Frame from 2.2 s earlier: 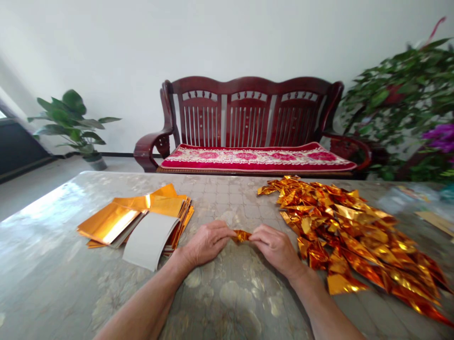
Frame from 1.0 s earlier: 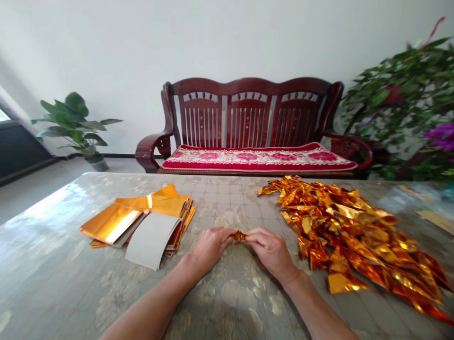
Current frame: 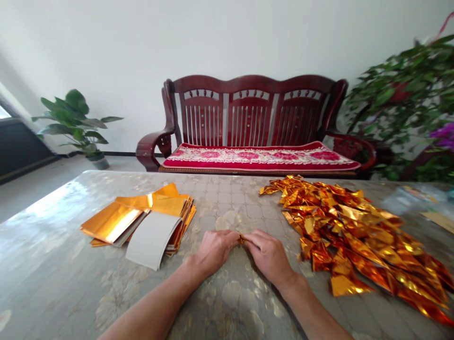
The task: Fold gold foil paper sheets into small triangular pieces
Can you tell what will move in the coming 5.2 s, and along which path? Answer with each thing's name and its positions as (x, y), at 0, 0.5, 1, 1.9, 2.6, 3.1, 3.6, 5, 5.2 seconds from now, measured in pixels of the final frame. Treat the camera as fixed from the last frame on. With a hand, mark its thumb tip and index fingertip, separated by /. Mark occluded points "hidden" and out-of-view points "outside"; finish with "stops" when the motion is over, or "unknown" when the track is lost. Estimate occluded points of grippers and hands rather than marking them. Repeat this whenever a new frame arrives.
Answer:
left hand: (237, 241)/(235, 247) (236, 242)/(235, 249) (233, 248)/(237, 253) (245, 230)/(243, 228) (242, 227)/(234, 226) (244, 231)/(239, 228) (245, 232)/(240, 230) (237, 254)/(241, 242) (237, 253)/(237, 242)
right hand: (247, 240)/(239, 238) (245, 242)/(242, 251) (246, 244)/(246, 257) (257, 231)/(245, 229) (252, 231)/(248, 230) (252, 232)/(249, 234) (254, 232)/(251, 233) (256, 235)/(244, 235) (255, 236)/(243, 233)

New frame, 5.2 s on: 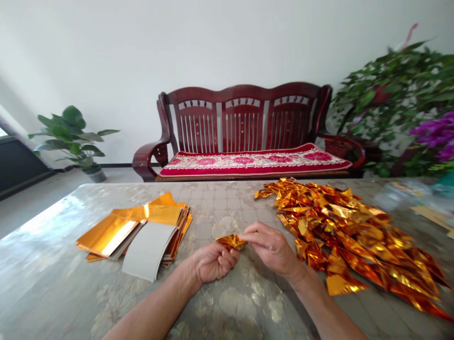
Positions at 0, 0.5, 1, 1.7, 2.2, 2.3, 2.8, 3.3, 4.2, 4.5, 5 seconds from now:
folded gold foil triangle: (231, 242) (240, 238) (242, 243) (239, 239) stops
left hand: (233, 259)/(232, 247) (224, 227)/(226, 225) (231, 245)/(237, 241) (230, 241)/(232, 244) (230, 241)/(233, 241) (230, 242)/(234, 234) (232, 241)/(234, 244) (234, 242)/(233, 249) (230, 242)/(231, 248) (229, 241)/(232, 245) (230, 245)/(233, 249)
right hand: (249, 240)/(236, 238) (259, 235)/(247, 236) (258, 238)/(248, 239) (250, 240)/(243, 242) (249, 239)/(242, 241) (249, 239)/(242, 239) (247, 241)/(239, 239) (243, 242)/(235, 239) (241, 242)/(232, 235) (242, 242)/(233, 236) (243, 244)/(234, 239)

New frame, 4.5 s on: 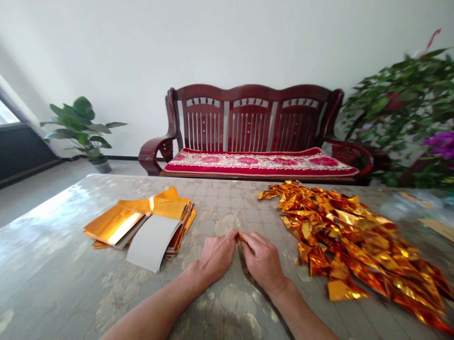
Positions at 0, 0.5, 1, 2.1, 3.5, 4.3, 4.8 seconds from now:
folded gold foil triangle: (238, 236) (240, 238) (241, 236) (242, 242) (237, 243) (252, 236) (351, 232)
left hand: (232, 239)/(234, 243) (233, 243)/(236, 247) (232, 239)/(233, 242) (233, 242)/(234, 249) (228, 239)/(233, 243) (232, 240)/(230, 221) (232, 240)/(235, 238)
right hand: (246, 241)/(236, 234) (247, 242)/(238, 237) (250, 238)/(243, 234) (245, 242)/(239, 247) (252, 243)/(244, 243) (265, 235)/(259, 239) (362, 240)/(356, 239)

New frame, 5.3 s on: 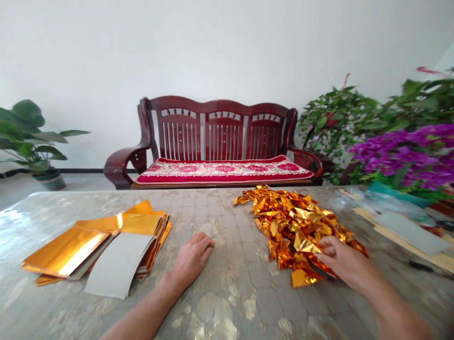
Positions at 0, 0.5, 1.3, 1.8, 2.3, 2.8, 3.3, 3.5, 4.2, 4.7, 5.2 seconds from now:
folded gold foil triangle: (299, 233) (302, 243) stops
small folded gold foil piece: hidden hidden (254, 198) (233, 212) (212, 237) (210, 232) (210, 226) (215, 221) (257, 200) hidden hidden
left hand: (210, 246)/(213, 250) (210, 246)/(214, 249) (210, 245)/(213, 249) (211, 237)/(213, 238) (213, 238)/(214, 231) (213, 238)/(210, 226) (214, 240)/(208, 223) (212, 237)/(206, 221) (212, 235)/(208, 229) (214, 237)/(210, 232) (214, 237)/(211, 233)

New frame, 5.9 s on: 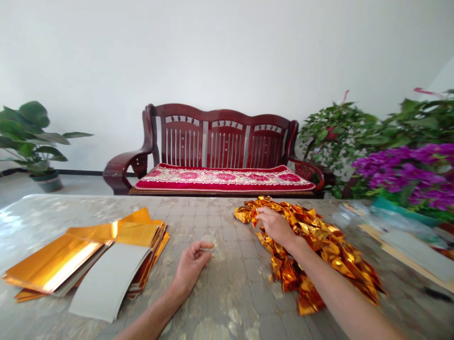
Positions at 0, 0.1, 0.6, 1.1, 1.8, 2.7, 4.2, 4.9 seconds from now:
small crinkled gold foil piece: hidden hidden hidden hidden hidden hidden (263, 189) (222, 229)
left hand: (215, 253)/(212, 248) (215, 254)/(212, 248) (213, 254)/(212, 249) (212, 254)/(212, 249) (212, 255)/(212, 249) (213, 254)/(213, 249) (213, 254)/(213, 252) (205, 250)/(203, 232)
right hand: (265, 217)/(255, 218) (270, 212)/(260, 213) (281, 207)/(275, 208) (282, 203)/(281, 207) (280, 204)/(277, 207) (277, 202)/(276, 204) (269, 193)/(262, 191) (231, 229)/(226, 225)

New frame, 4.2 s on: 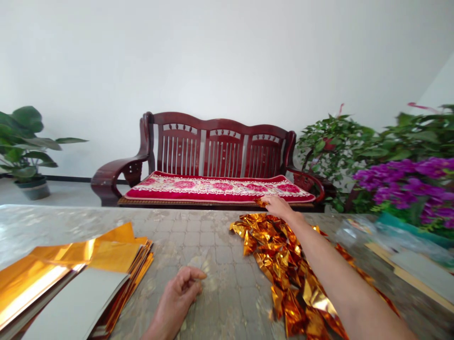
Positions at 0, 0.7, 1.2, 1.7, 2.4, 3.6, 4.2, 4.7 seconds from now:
small crinkled gold foil piece: (261, 202) (214, 253) (204, 277) (205, 274) (204, 284) (214, 283) (215, 289) (288, 244)
left hand: (202, 283)/(203, 279) (193, 279)/(191, 257) (198, 281)/(197, 275) (198, 279)/(199, 278) (202, 288)/(207, 280) (197, 285)/(198, 295) (201, 289)/(202, 295) (198, 286)/(204, 280)
right hand: (267, 206)/(261, 205) (224, 254)/(219, 248) (208, 285)/(205, 280) (206, 303)/(196, 287) (206, 317)/(192, 302) (230, 284)/(221, 283) (229, 293)/(227, 298) (296, 246)/(292, 242)

